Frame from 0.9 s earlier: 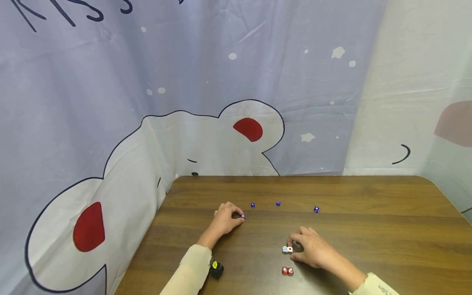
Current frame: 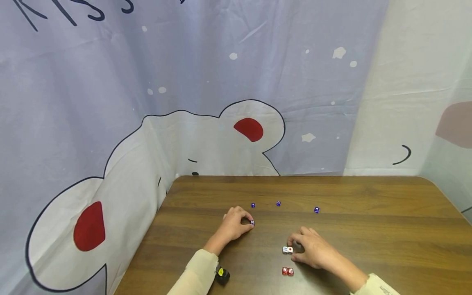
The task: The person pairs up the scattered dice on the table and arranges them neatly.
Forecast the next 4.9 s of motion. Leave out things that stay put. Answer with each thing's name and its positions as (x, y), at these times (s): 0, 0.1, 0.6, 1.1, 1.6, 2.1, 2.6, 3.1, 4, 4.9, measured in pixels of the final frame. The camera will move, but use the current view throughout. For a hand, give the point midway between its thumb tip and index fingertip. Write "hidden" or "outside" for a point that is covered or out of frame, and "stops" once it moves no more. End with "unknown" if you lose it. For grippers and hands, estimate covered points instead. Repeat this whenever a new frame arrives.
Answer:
larger blue die: (252, 222) (254, 223) (258, 225) (262, 227) (267, 229) (272, 230) (277, 231) (280, 232) (284, 234) (285, 235)
left hand: (251, 223) (252, 223) (256, 225) (260, 227) (265, 229) (270, 231) (274, 231) (277, 232) (282, 234) (282, 234)
right hand: (287, 252) (286, 251) (290, 242) (297, 231) (302, 224) (308, 217) (313, 213) (313, 211) (313, 211) (311, 216)

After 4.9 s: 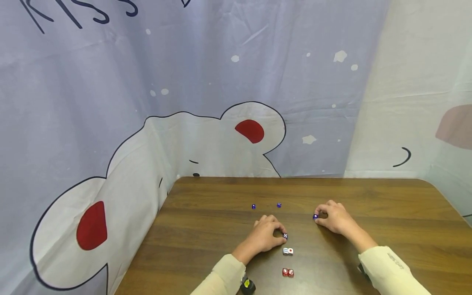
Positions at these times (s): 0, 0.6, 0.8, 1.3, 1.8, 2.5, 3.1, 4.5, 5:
larger blue die: (315, 217) (312, 224) (310, 226) (304, 231) (299, 233) (297, 236) (293, 237) stops
left hand: (282, 236) (282, 237) (283, 236) (282, 236) (282, 236) (282, 236) (281, 237) (281, 236) (266, 217)
right hand: (312, 218) (308, 225) (306, 227) (301, 232) (297, 235) (295, 236) (291, 238) stops

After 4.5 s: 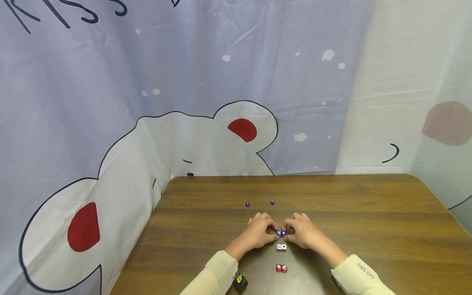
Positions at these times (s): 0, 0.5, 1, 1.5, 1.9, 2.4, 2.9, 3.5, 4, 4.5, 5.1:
small blue die: (247, 205) (247, 205) (247, 205) (248, 204) (248, 204) (250, 206) (254, 209) (259, 213) (264, 215) (267, 218) (273, 220)
left hand: (275, 232) (260, 214) (248, 203) (245, 203) (246, 204) (248, 206) (251, 209) (257, 213) (261, 215) (265, 218) (270, 221)
right hand: (281, 235) (281, 235) (281, 235) (281, 235) (281, 235) (281, 235) (281, 235) (281, 235) (281, 235) (281, 226) (278, 207)

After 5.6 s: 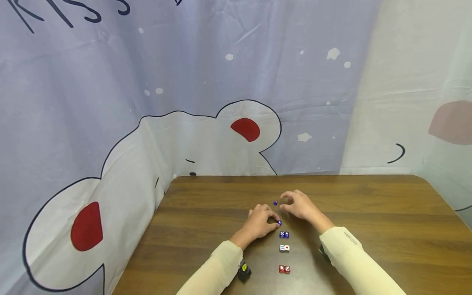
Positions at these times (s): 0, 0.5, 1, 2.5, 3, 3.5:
small blue die: (275, 202) (275, 202) (275, 202) (283, 211) (285, 215) (286, 219)
right hand: (278, 202) (275, 202) (274, 203) (282, 211) (284, 216) (283, 219)

